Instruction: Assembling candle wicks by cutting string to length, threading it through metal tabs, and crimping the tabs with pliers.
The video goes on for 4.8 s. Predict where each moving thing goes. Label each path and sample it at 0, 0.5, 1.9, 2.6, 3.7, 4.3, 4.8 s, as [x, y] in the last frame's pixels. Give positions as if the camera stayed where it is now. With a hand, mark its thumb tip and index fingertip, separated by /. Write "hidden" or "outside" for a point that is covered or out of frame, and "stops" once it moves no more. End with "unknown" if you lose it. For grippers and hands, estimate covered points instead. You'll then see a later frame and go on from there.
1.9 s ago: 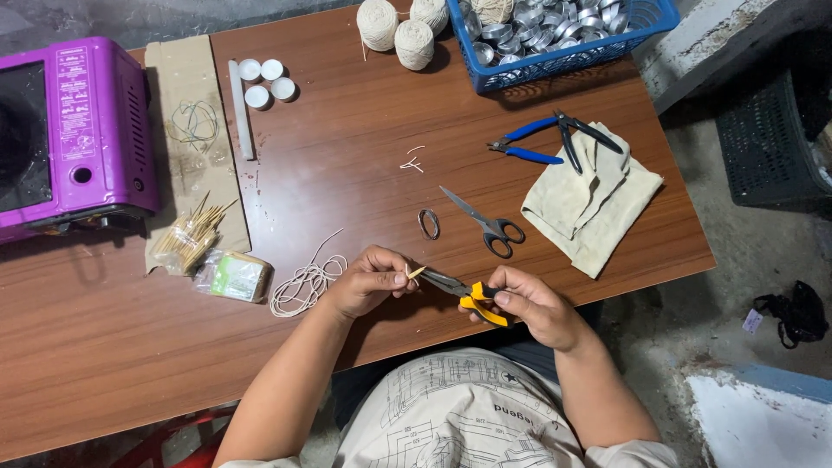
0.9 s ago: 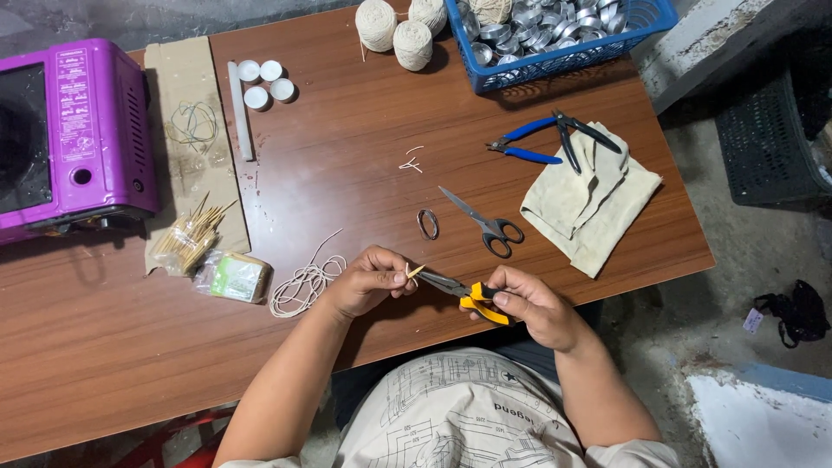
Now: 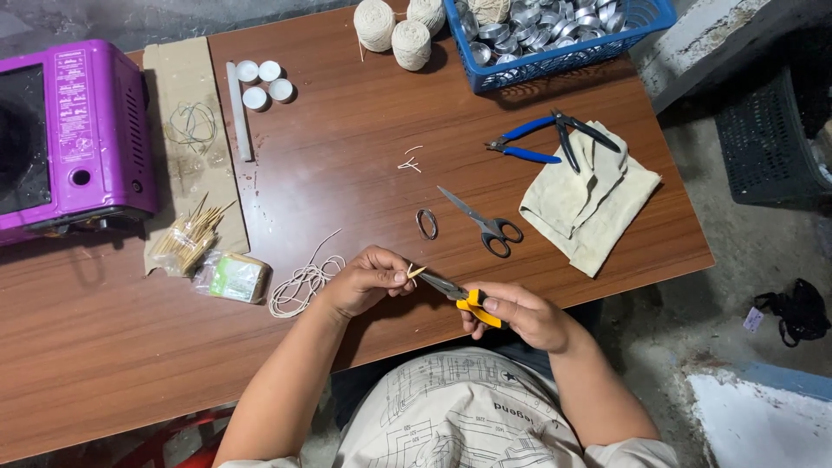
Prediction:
right hand: [485, 301]/[452, 297] [474, 301]/[455, 273] [468, 294]/[447, 273] [478, 290]/[450, 284] [467, 293]/[465, 280] stops

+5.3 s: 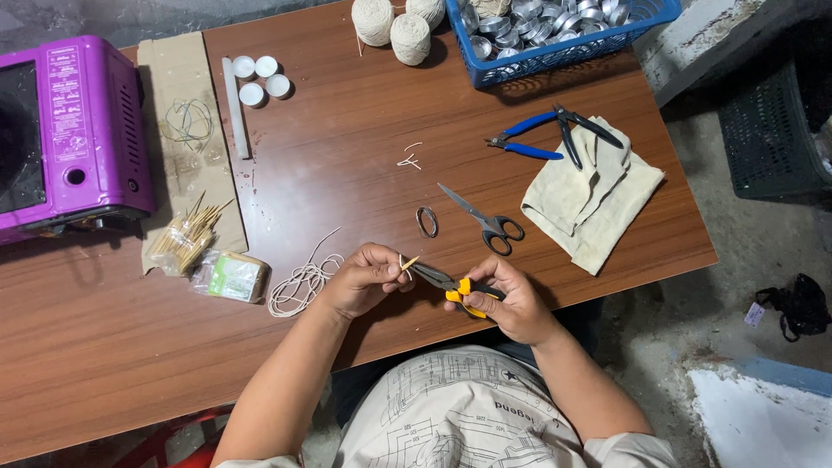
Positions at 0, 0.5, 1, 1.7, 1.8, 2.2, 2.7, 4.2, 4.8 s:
yellow-handled needle-nose pliers: [460, 289] [462, 289] [464, 292] [465, 285] [467, 284] [473, 280] [471, 282] [478, 277] [459, 297]
right hand: [463, 297]/[468, 281] [470, 295]/[475, 282] [476, 293]/[474, 283] [473, 288]/[452, 274] [469, 289]/[451, 271] [468, 292]/[458, 266] [469, 292]/[457, 268] [469, 292]/[466, 268] [458, 315]/[431, 307]

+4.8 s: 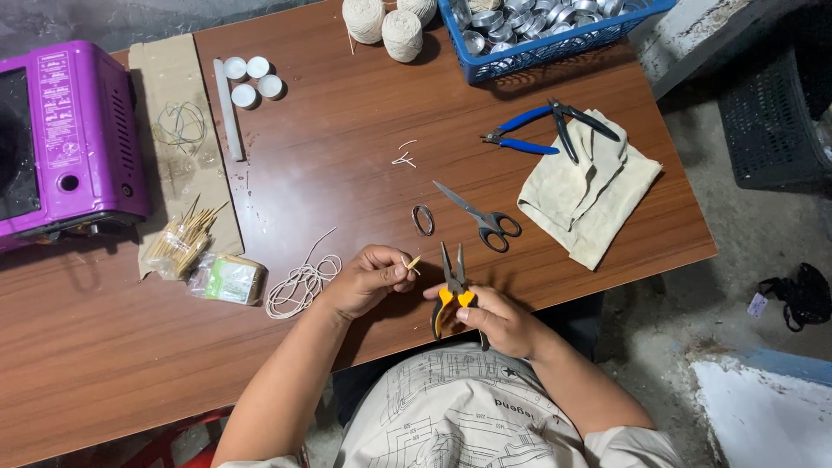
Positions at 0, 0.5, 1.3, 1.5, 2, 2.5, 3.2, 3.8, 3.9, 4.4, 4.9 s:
yellow-handled needle-nose pliers: [456, 295] [450, 306] [450, 308] [448, 311] [447, 310] [449, 307] [448, 301] [442, 298] [442, 298] [457, 274] [451, 276]
toothpick holder with white wick: [412, 264] [420, 269] [426, 273] [427, 273] [426, 274] [426, 272] [420, 273] [410, 268] [411, 269] [430, 256] [425, 266]
left hand: [407, 268]/[412, 276] [419, 274]/[418, 282] [423, 276]/[423, 284] [424, 277]/[424, 284] [423, 278]/[422, 288] [422, 275]/[419, 287] [415, 270]/[413, 269] [406, 262]/[405, 252] [407, 264]/[406, 252] [426, 277]/[436, 267] [436, 282]/[429, 273]
right hand: [455, 313]/[429, 306] [453, 323]/[431, 316] [452, 322]/[426, 315] [451, 327]/[423, 317] [449, 322]/[428, 321] [447, 320]/[428, 319] [441, 309]/[435, 317] [436, 310]/[440, 312] [437, 307]/[440, 309] [454, 288]/[459, 265] [446, 289]/[452, 263]

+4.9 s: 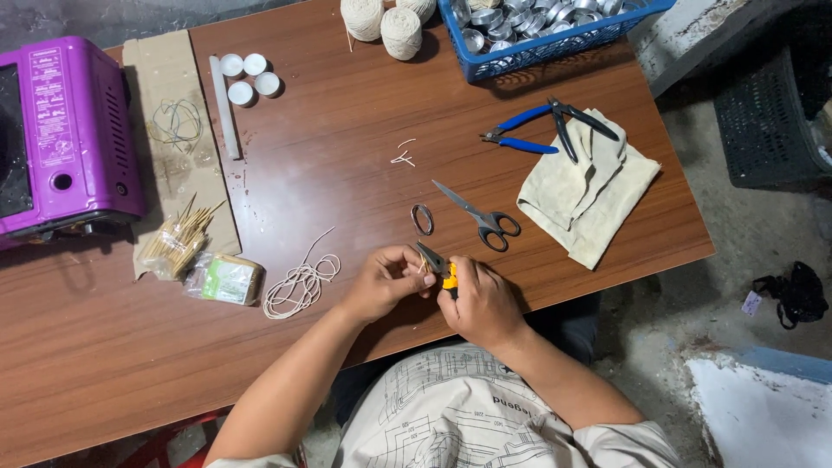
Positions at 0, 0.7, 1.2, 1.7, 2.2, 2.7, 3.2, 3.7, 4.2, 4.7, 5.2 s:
yellow-handled needle-nose pliers: [450, 276] [442, 285] [440, 293] [436, 291] [438, 288] [437, 290] [460, 269] [459, 257] stops
toothpick holder with white wick: [424, 265] [422, 258] [414, 258] [405, 256] [406, 260] [405, 259] [397, 249] [407, 241] [419, 246] [438, 269] [437, 265]
left hand: [435, 281]/[429, 273] [424, 262]/[424, 253] [407, 250]/[405, 243] [400, 253]/[382, 226] [408, 261]/[403, 250] [402, 259]/[398, 249] [392, 248]/[387, 237] [401, 254]/[395, 253] [413, 263]/[412, 265] [425, 278]/[423, 280] [427, 273]/[425, 267]
right hand: [445, 288]/[452, 262] [436, 295]/[433, 293] [435, 306]/[426, 311] [432, 302]/[430, 307] [433, 299]/[427, 301] [433, 305]/[427, 306] [455, 290]/[449, 272] [458, 273]/[456, 244] [455, 281]/[454, 245] [449, 265]/[442, 257] [454, 268]/[449, 267]

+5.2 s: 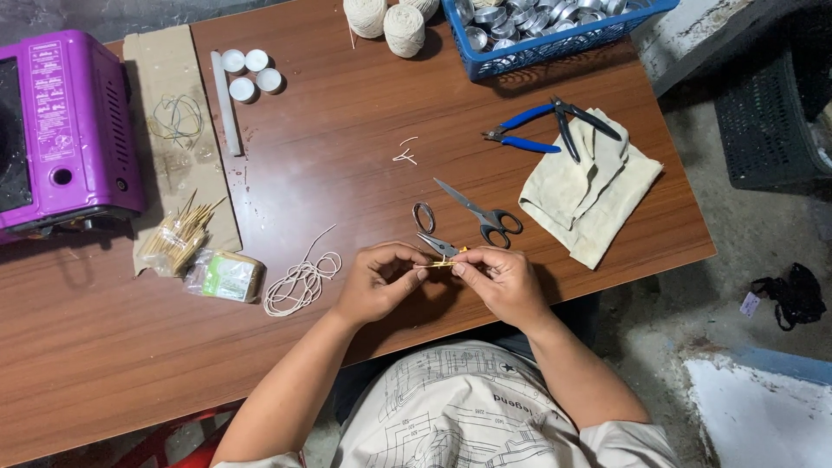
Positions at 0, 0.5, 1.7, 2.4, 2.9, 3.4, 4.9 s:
toothpick holder with white wick: [439, 264] [442, 265] [446, 265] [448, 265] [447, 266] [451, 267] [446, 285]
left hand: [429, 272]/[427, 266] [433, 267]/[433, 264] [434, 276]/[433, 277] [436, 277]/[433, 278] [438, 277]/[434, 278] [440, 276]/[436, 277] [434, 290]/[434, 285]
right hand: [456, 266]/[451, 266] [456, 261]/[451, 261] [453, 271]/[449, 275] [451, 268]/[445, 263] [446, 271]/[444, 269] [456, 269]/[454, 274] [453, 287]/[451, 286]

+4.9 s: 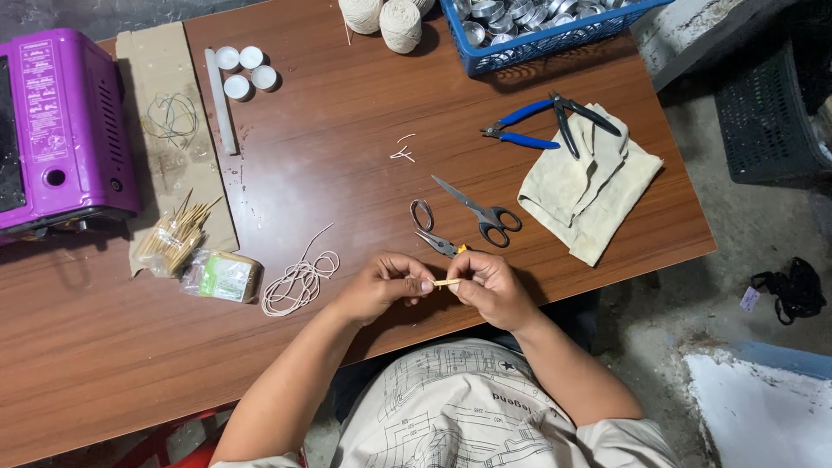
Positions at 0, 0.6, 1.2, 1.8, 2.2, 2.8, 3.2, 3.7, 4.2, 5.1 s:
yellow-handled needle-nose pliers: [459, 252] [461, 257] [459, 273] [456, 284] [457, 284] [457, 285] [458, 285] [458, 285] [461, 293] [448, 295]
toothpick holder with white wick: [445, 282] [409, 248] [401, 248] [404, 252] [405, 252] [407, 253] [407, 253] [407, 254] [406, 264] [394, 269]
left hand: [433, 288]/[433, 283] [403, 255]/[406, 255] [396, 255]/[399, 255] [397, 259]/[399, 257] [398, 261]/[400, 259] [398, 261]/[401, 260] [398, 260]/[400, 260] [398, 261]/[398, 262] [401, 268]/[404, 264] [394, 246]/[404, 237]
right hand: [452, 285]/[450, 284] [461, 279]/[464, 242] [462, 285]/[466, 284] [455, 290]/[463, 302] [458, 288]/[467, 300] [458, 288]/[468, 301] [458, 288]/[467, 301] [456, 292]/[467, 306] [462, 289]/[467, 308] [445, 298]/[462, 303]

